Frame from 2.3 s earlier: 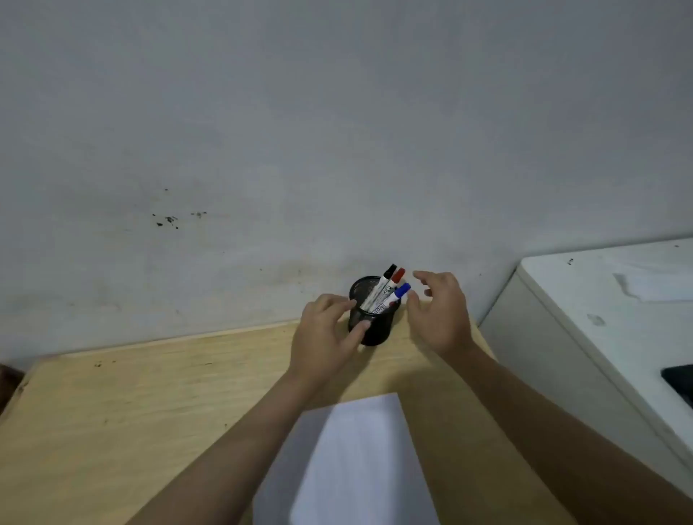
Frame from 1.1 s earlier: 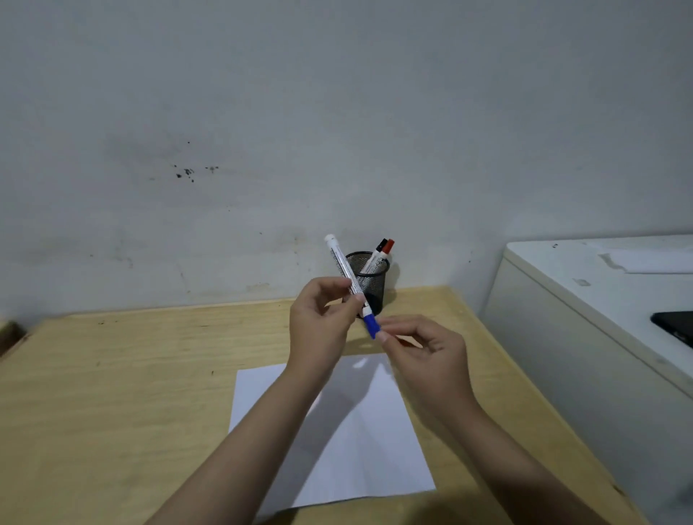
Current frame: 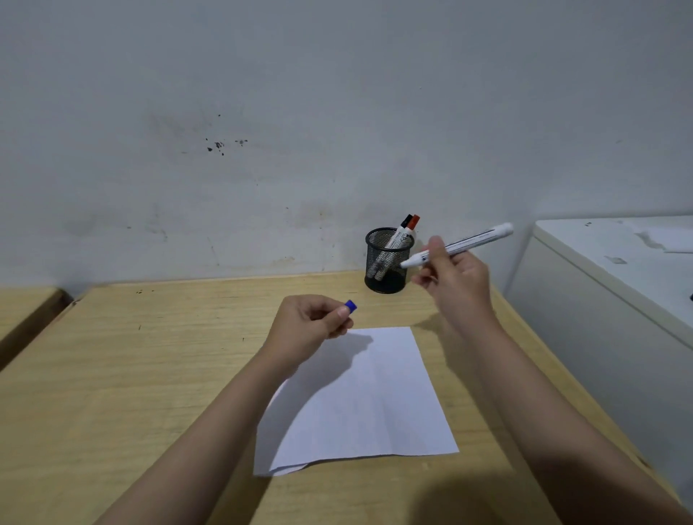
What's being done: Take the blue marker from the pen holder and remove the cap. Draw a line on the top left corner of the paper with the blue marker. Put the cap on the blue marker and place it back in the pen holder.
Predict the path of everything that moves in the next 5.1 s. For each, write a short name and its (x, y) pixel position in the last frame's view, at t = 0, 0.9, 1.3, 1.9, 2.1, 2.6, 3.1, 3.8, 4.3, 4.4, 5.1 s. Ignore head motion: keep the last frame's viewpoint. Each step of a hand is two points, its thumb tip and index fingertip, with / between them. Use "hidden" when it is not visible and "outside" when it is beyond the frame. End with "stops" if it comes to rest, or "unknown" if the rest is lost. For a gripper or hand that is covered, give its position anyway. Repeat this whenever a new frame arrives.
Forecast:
blue marker: (457, 246) (391, 292) (313, 312) (308, 324) (306, 325) (309, 324) (374, 299) (399, 296) (406, 282) (397, 280) (415, 218)
blue marker cap: (350, 306) (309, 314) (309, 314) (309, 314) (309, 314) (309, 314) (309, 314) (338, 292) (352, 287) (347, 285) (426, 185)
left hand: (345, 312)/(352, 315) (292, 330)/(286, 308) (283, 376)/(274, 343) (271, 373)/(268, 340) (269, 374)/(267, 339) (270, 371)/(266, 338) (297, 323)/(294, 295) (333, 293)/(336, 286) (347, 287)/(350, 283) (345, 283)/(347, 280) (382, 223)/(371, 221)
right hand: (429, 237)/(419, 255) (353, 286)/(359, 292) (275, 306)/(292, 316) (277, 319)/(294, 328) (274, 321)/(291, 329) (281, 320)/(297, 327) (347, 278)/(357, 293) (369, 273)/(383, 289) (364, 267)/(384, 280) (360, 258)/(371, 276) (418, 207)/(433, 176)

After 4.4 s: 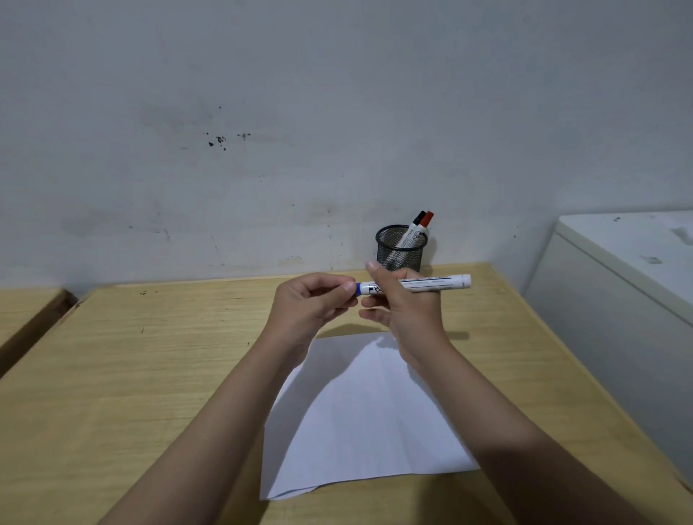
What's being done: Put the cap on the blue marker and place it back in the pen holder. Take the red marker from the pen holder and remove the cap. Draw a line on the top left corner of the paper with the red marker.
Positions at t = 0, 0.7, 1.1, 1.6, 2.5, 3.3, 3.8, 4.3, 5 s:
blue marker: (412, 285) (431, 220) (418, 224) (409, 248) stops
blue marker cap: (356, 289) (443, 180) (442, 193) (429, 226) stops
red marker: (412, 240) (412, 240) (412, 240) (412, 240) (367, 228) (393, 246) (406, 252) (386, 290) (326, 324)
red marker cap: (427, 219) (427, 219) (427, 219) (427, 219) (366, 281) (343, 281) (296, 304) (299, 321) (295, 318)
left hand: (354, 287)/(356, 283) (394, 221)/(382, 218) (400, 235)/(391, 238) (402, 240)/(389, 242) (373, 242)/(361, 239) (343, 286)/(347, 281) (300, 305)/(300, 300) (299, 323)/(292, 308) (277, 371)/(275, 344)
right hand: (370, 260)/(382, 280) (433, 203)/(451, 170) (427, 207)/(447, 186) (420, 216)/(431, 212) (406, 261)/(407, 260) (361, 244)/(363, 268) (372, 256)/(371, 264) (340, 286)/(350, 291) (293, 318)/(305, 328)

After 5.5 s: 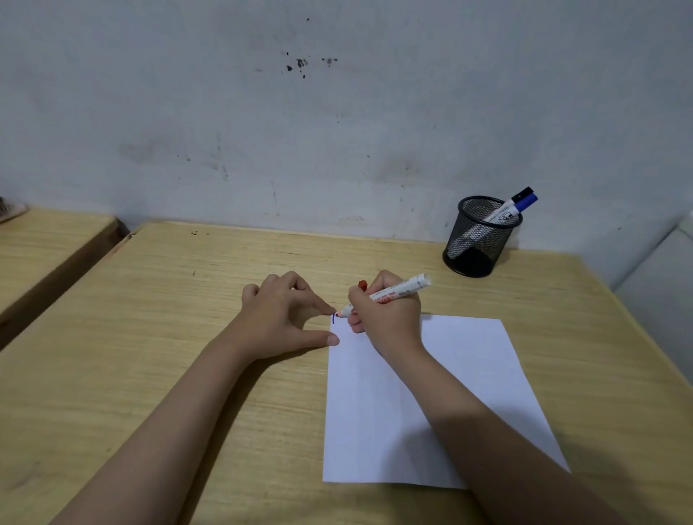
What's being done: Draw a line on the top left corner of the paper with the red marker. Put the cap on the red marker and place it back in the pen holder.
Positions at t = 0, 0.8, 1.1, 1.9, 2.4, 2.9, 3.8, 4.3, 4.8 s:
red marker: (386, 296) (433, 291) (457, 275) (525, 285) (532, 280) (485, 261) (506, 212) (494, 224) (494, 224)
red marker cap: (363, 286) (363, 286) (363, 286) (449, 271) (459, 269) (459, 234) (547, 182) (539, 190) (531, 197)
black marker: (488, 222) (488, 222) (488, 222) (488, 222) (488, 222) (488, 222) (488, 222) (488, 213) (499, 177)
black marker cap: (522, 195) (522, 195) (522, 195) (522, 195) (522, 195) (522, 195) hidden hidden (548, 215)
left hand: (342, 341)/(337, 310) (342, 339)/(343, 293) (371, 294)/(377, 276) (438, 277)/(440, 264) (449, 273)/(454, 260) (465, 237)/(464, 225) (484, 216)/(474, 216) (489, 212)/(476, 217) (506, 206)/(503, 196)
right hand: (355, 291)/(368, 302) (405, 260)/(415, 282) (428, 235)/(436, 254) (507, 244)/(497, 275) (498, 237)/(511, 280) (469, 263)/(480, 244) (522, 183)/(550, 178) (512, 178)/(513, 182) (550, 218)/(566, 222)

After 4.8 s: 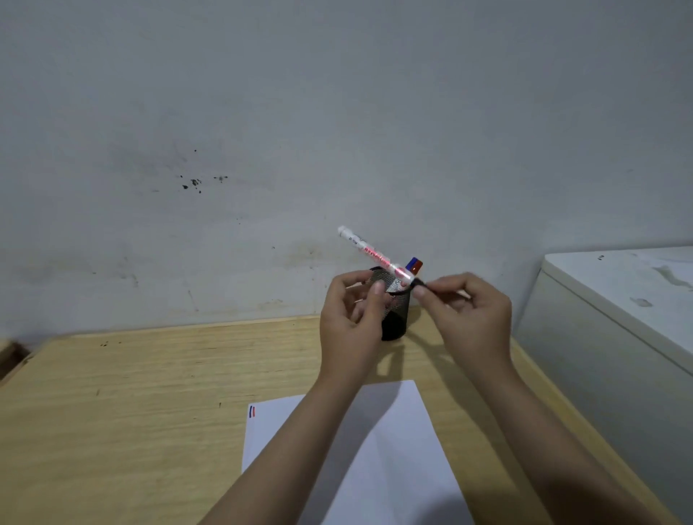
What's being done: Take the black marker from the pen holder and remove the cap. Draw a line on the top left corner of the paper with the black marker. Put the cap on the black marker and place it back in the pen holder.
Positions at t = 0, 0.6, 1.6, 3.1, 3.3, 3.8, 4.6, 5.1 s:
black marker: (379, 258) (362, 330) (373, 312) (322, 353) (309, 377) (307, 378) (349, 364) (373, 335)
black marker cap: (419, 286) (314, 379) (321, 358) (272, 368) (272, 368) (272, 368) (272, 368) (289, 330)
left hand: (379, 287)/(374, 278) (339, 364)/(333, 351) (315, 361)/(329, 371) (258, 455)/(249, 398) (259, 455)/(253, 399) (258, 439)/(253, 404) (270, 411)/(268, 353) (284, 327)/(287, 320)
right hand: (417, 291)/(429, 292) (343, 320)/(347, 336) (332, 319)/(333, 339) (269, 362)/(286, 367) (268, 382)/(281, 386) (269, 384)/(284, 389) (318, 344)/(321, 356) (352, 316)/(337, 325)

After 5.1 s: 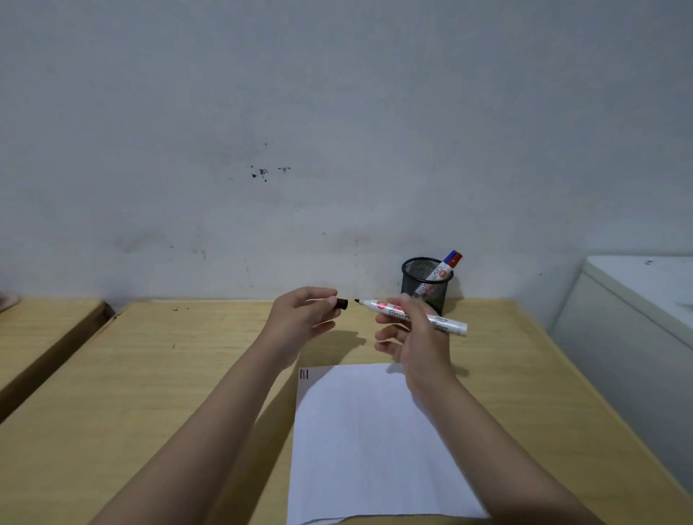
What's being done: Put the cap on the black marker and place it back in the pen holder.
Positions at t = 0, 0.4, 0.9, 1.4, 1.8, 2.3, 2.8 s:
black marker: (414, 316) (437, 327) (436, 330) (397, 307) (407, 311) (468, 244) (441, 280)
black marker cap: (340, 304) (372, 318) (372, 330) (360, 303) (398, 301) (505, 211) (457, 257)
left hand: (334, 302)/(338, 297) (365, 317)/(370, 309) (360, 332)/(364, 324) (357, 299)/(355, 295) (402, 288)/(392, 286) (419, 279)/(414, 271) (422, 283)/(418, 276)
right hand: (397, 296)/(383, 303) (414, 307)/(403, 316) (398, 316)/(403, 330) (386, 309)/(411, 332) (404, 309)/(400, 282) (492, 223)/(508, 202) (449, 270)/(458, 245)

